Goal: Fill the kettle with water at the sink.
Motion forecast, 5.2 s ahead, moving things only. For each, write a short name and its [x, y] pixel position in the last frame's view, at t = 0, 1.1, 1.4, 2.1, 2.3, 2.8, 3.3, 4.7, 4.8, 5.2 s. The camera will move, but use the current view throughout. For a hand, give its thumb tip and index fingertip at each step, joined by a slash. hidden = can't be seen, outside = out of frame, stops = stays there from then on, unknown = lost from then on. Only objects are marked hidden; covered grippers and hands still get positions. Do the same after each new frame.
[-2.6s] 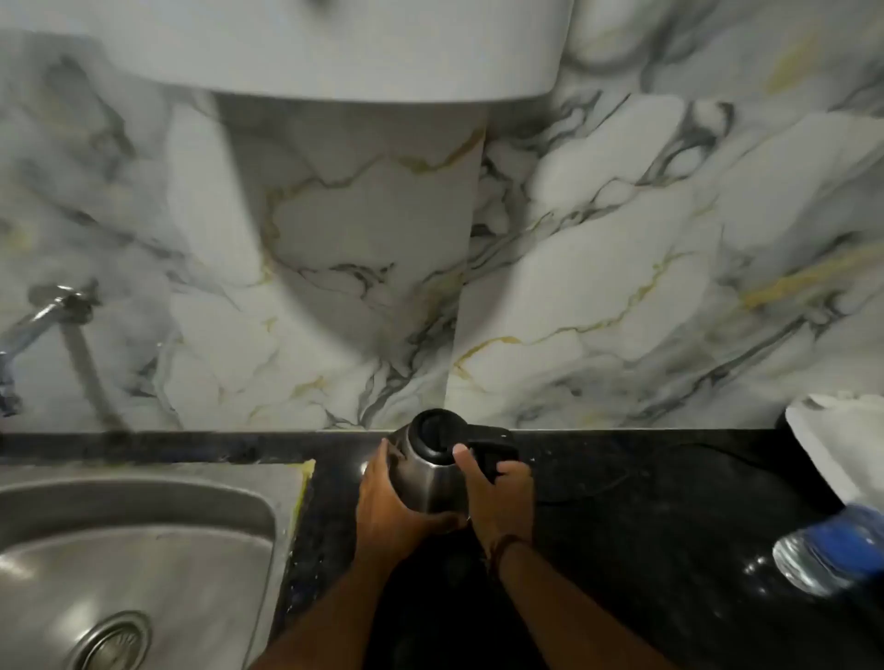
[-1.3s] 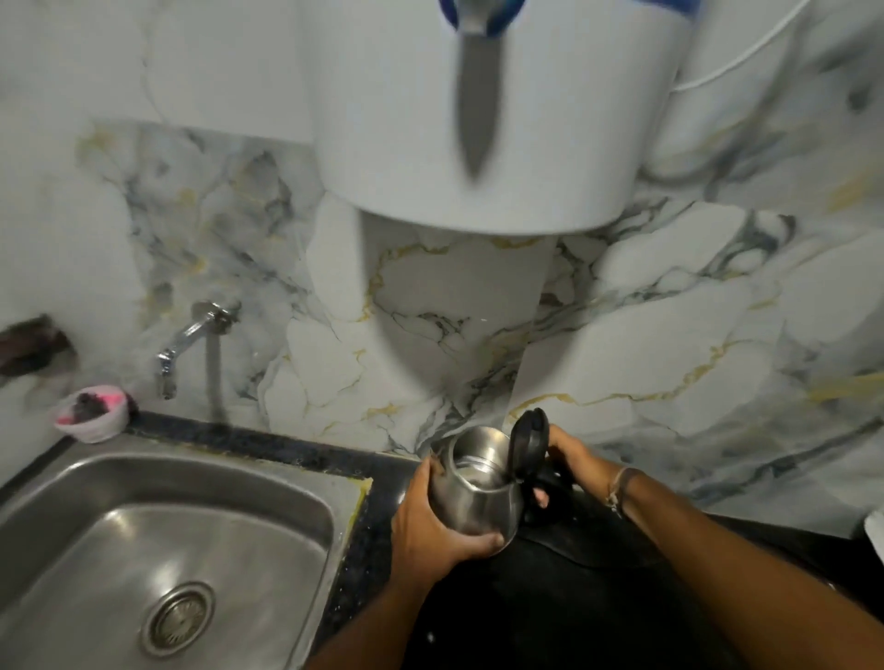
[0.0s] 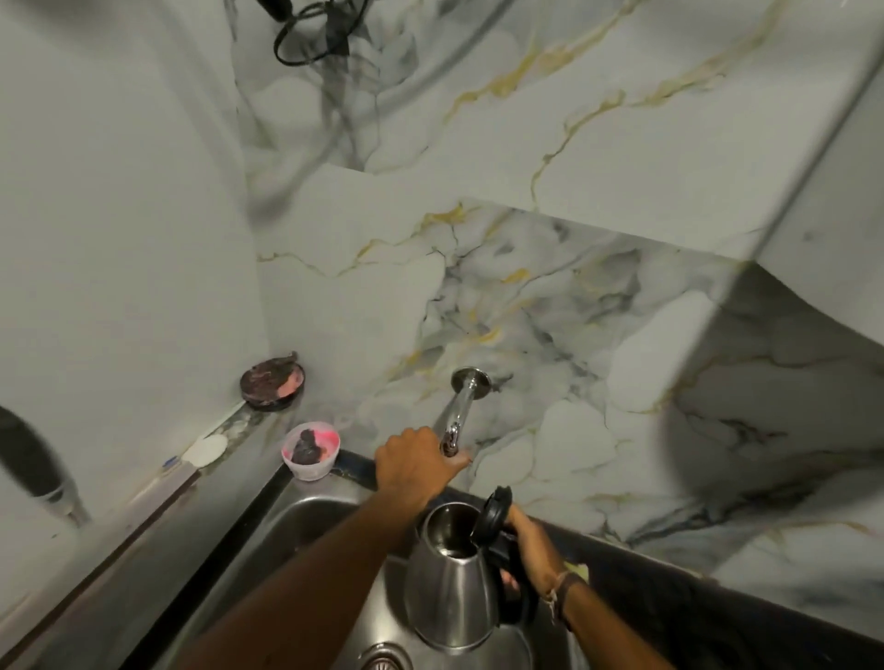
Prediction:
stainless steel electric kettle with black lid and handle: [454, 577] [436, 550] [430, 553] [431, 547] [433, 541] [437, 534] stops
left hand: [469, 449]/[432, 461] [464, 465]/[445, 469] stops
right hand: [499, 496]/[475, 541] [478, 474]/[463, 519] [479, 480]/[455, 518] [485, 484]/[461, 522] [487, 486]/[464, 516] [490, 483]/[472, 515] [491, 481]/[473, 516] [492, 479]/[475, 527] stops

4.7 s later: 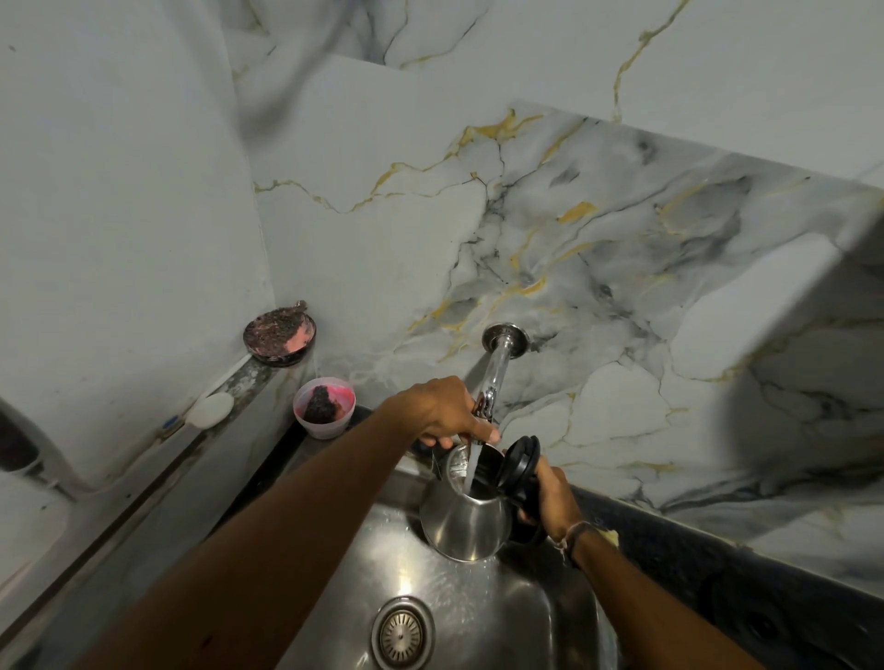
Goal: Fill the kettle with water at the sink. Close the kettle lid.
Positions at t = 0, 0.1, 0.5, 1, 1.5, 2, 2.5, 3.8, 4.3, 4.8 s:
stainless steel electric kettle with black lid and handle: [467, 506] [466, 505] [466, 505] [467, 505] [466, 505] [467, 507] [490, 542] outside [870, 656] [846, 639]
left hand: [496, 434]/[469, 431] [496, 434]/[470, 431] [497, 434]/[469, 433] [497, 434]/[469, 434] [504, 435]/[476, 427] [514, 424]/[460, 421] [488, 618]/[454, 486] outside outside/[794, 596] outside/[777, 579]
right hand: [529, 449]/[506, 497] [529, 448]/[505, 494] [528, 447]/[507, 493] [532, 450]/[508, 493] [528, 449]/[502, 490] [532, 448]/[503, 489] [568, 488]/[532, 513] outside outside outside/[882, 622]

